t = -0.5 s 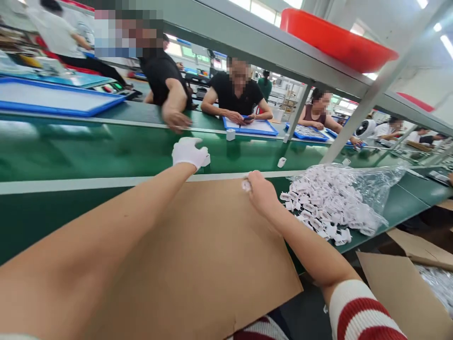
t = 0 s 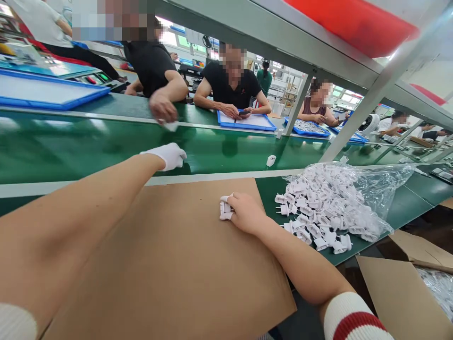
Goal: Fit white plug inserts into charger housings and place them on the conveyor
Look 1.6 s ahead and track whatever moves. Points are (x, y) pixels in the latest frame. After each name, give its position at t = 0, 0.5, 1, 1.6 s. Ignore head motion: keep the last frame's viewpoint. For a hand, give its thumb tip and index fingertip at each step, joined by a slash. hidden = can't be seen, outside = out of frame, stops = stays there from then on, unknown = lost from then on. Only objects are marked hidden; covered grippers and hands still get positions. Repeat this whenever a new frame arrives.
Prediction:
white charger housing: (180, 161) (220, 192) (211, 187) (214, 191)
white plug insert: (226, 208) (247, 192) (240, 189) (238, 191)
left hand: (192, 164)/(188, 161) (238, 196)/(230, 193) (241, 196)/(235, 195) (239, 195)/(238, 194)
right hand: (232, 213)/(223, 204) (242, 191)/(242, 184) (244, 188)/(235, 182) (245, 194)/(235, 192)

